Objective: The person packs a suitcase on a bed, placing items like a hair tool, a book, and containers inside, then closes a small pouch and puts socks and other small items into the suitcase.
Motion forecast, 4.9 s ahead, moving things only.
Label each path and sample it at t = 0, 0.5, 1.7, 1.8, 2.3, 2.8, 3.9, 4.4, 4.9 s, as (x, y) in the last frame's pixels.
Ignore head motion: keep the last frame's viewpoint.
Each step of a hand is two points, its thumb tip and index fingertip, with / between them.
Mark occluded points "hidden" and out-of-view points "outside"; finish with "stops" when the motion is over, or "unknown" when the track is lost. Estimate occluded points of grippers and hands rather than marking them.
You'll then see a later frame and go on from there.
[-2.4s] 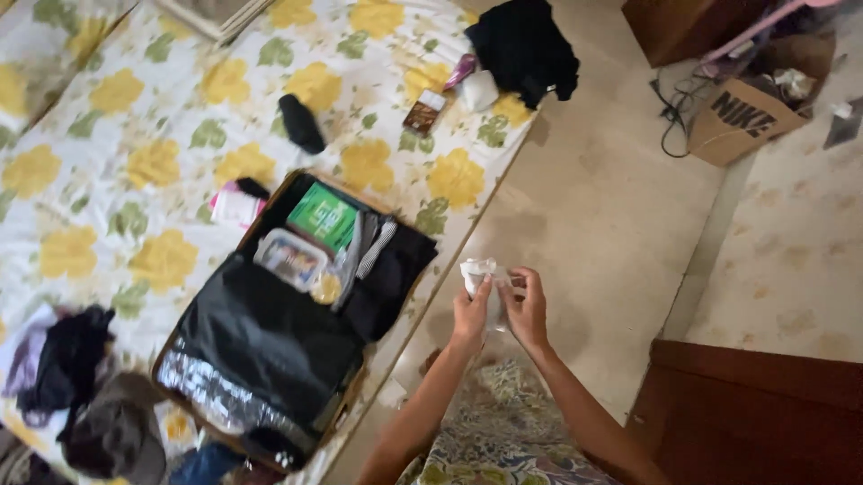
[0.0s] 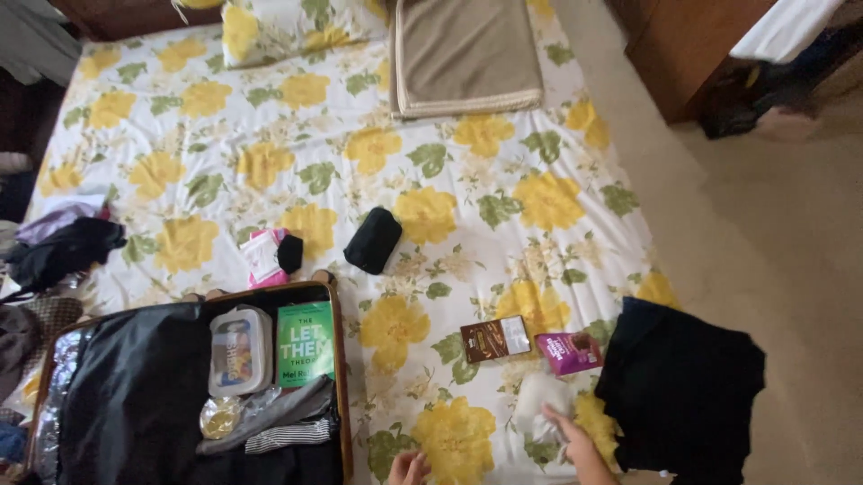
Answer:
cream zippered pouch: (542, 401) (461, 391) outside outside outside outside outside outside outside
crumpled white wipe: (550, 428) (515, 478) outside outside outside outside outside outside (546, 482)
right hand: (542, 400)/(549, 419) (465, 451)/(499, 382) outside outside (494, 430)/(513, 375) outside outside outside/(556, 467) outside/(564, 428)

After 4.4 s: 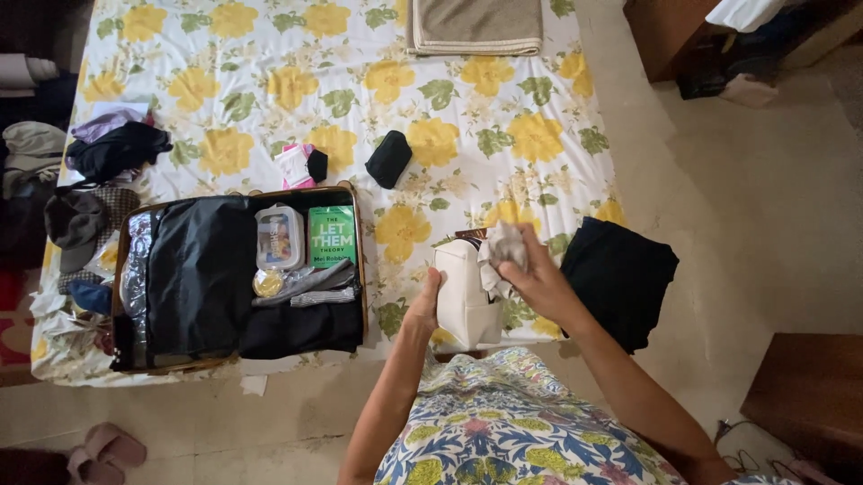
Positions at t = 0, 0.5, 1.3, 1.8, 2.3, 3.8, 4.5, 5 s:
cream zippered pouch: (465, 292) (490, 308) (471, 352) (458, 358) (456, 360) (403, 361) outside outside
crumpled white wipe: (502, 257) (502, 257) (487, 299) (458, 304) (449, 317) hidden hidden hidden
left hand: (436, 260)/(465, 272) (477, 275)/(474, 249) (461, 296)/(467, 308) (446, 314)/(454, 309) (438, 319)/(452, 314) (384, 367)/(384, 336) outside outside
right hand: (505, 269)/(507, 237) (491, 275)/(515, 236) (484, 318)/(487, 299) (455, 322)/(463, 306) (467, 330)/(460, 326) (415, 348)/(401, 330) outside outside

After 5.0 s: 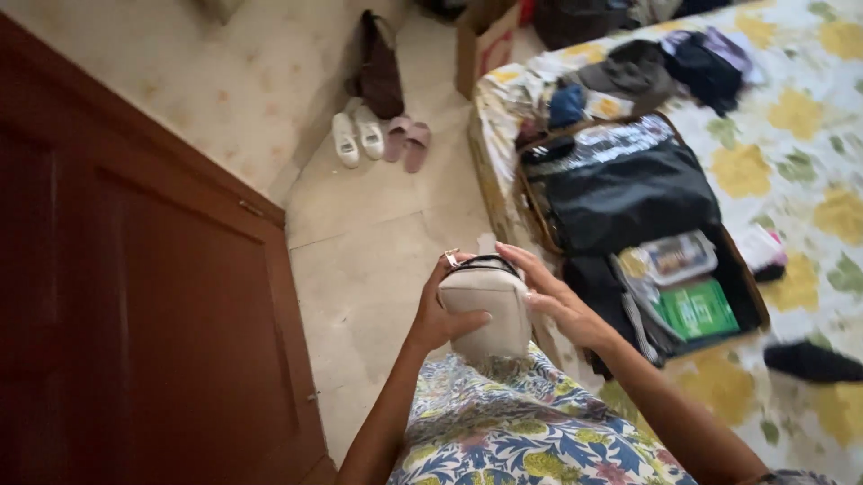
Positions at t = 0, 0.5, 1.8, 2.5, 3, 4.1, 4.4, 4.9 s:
cream zippered pouch: (484, 307) (415, 158) (390, 31) (443, 10) (482, 9) (476, 41) stops
left hand: (496, 324)/(474, 262) (423, 156)/(400, 114) (398, 18)/(403, 21) outside/(436, 10) (405, 5)/(384, 17) (432, 9)/(430, 10) (461, 9)/(459, 9) outside
right hand: (524, 292)/(502, 248) (425, 113)/(415, 109) (419, 12)/(425, 13) outside/(454, 5) outside/(492, 8) (485, 77)/(488, 83) (502, 99)/(506, 107) (510, 118)/(515, 126)

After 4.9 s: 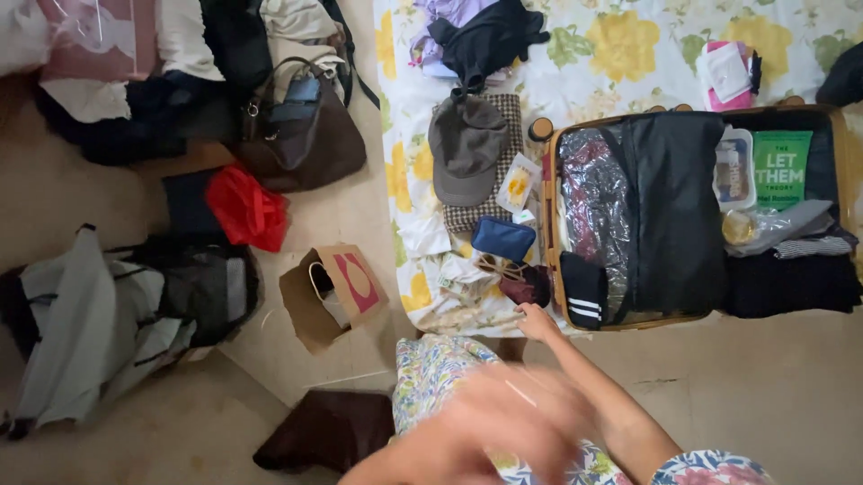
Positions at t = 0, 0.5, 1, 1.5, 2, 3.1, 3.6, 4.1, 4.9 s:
pair of white socks: (462, 275) (462, 275) (462, 275) (462, 275) (462, 275) (490, 222) (489, 290) (503, 281) (545, 270)
left hand: (578, 401)/(578, 377) outside/(817, 454) (825, 427)/(769, 439) (551, 366)/(535, 349) (448, 348)/(440, 343) (420, 345)/(420, 347) (419, 347)/(420, 349) (417, 349)/(418, 350) (508, 247)/(504, 246)
right hand: (518, 322)/(517, 309) (538, 323)/(537, 310) (531, 314)/(529, 299) (530, 323)/(529, 308) (537, 293)/(539, 282) (496, 232)/(496, 233) (493, 286)/(492, 285) (514, 282)/(515, 277) (576, 304)/(569, 307)

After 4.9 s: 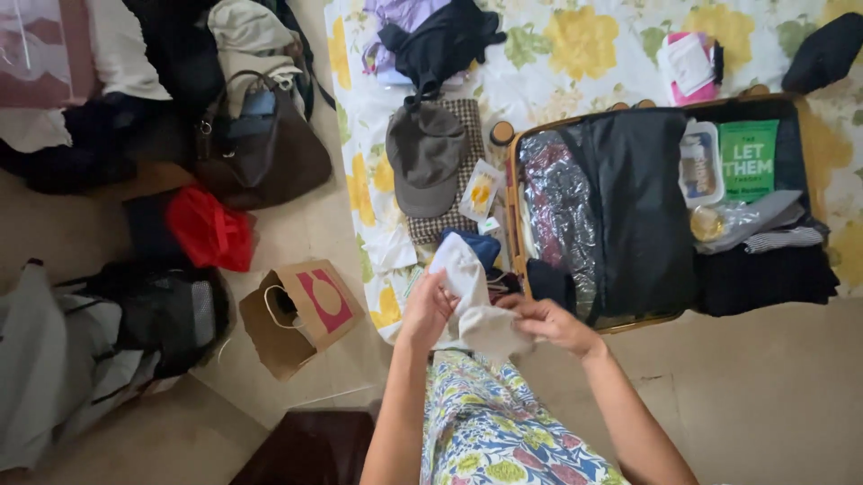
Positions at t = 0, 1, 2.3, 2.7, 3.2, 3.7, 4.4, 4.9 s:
pair of white socks: (475, 296) (516, 285) (546, 301) (528, 304) (539, 329) (498, 319) (512, 310) (504, 299)
left hand: (446, 269)/(442, 268) (449, 255)/(460, 243) (514, 297)/(514, 280) (503, 300)/(504, 289) (509, 340)/(496, 337) (462, 296)/(462, 286) (488, 307)/(478, 285) (472, 291)/(464, 291)
right hand: (516, 327)/(509, 330) (540, 318)/(532, 336) (516, 290)/(510, 257) (513, 300)/(515, 287) (538, 292)/(555, 297) (506, 332)/(517, 327) (509, 321)/(522, 311) (495, 328)/(504, 322)

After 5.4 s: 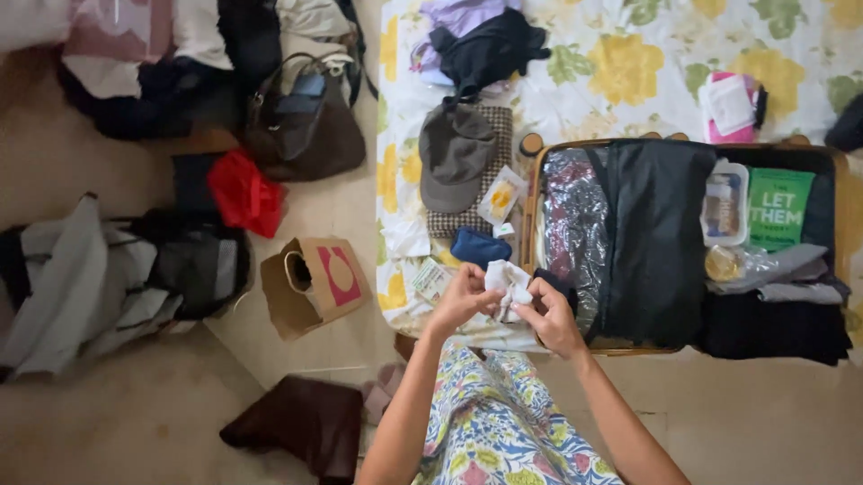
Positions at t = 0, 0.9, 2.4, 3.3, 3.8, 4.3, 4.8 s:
pair of white socks: (507, 286) (491, 288) (501, 316) (452, 234) (457, 202) (462, 188) (462, 188)
small clear packet with yellow contents: (502, 195) (502, 195) (502, 195) (502, 195) (499, 198) (504, 182) (577, 201)
left hand: (502, 294)/(487, 282) (484, 287)/(472, 276) (493, 305)/(502, 306) (450, 241)/(441, 239) (449, 211)/(441, 207) (489, 184)/(470, 174) (577, 221)/(561, 199)
right hand: (514, 308)/(524, 307) (492, 313)/(496, 293) (475, 342)/(494, 295) (456, 231)/(460, 221) (492, 207)/(515, 203) (506, 192)/(516, 198) (608, 200)/(606, 199)

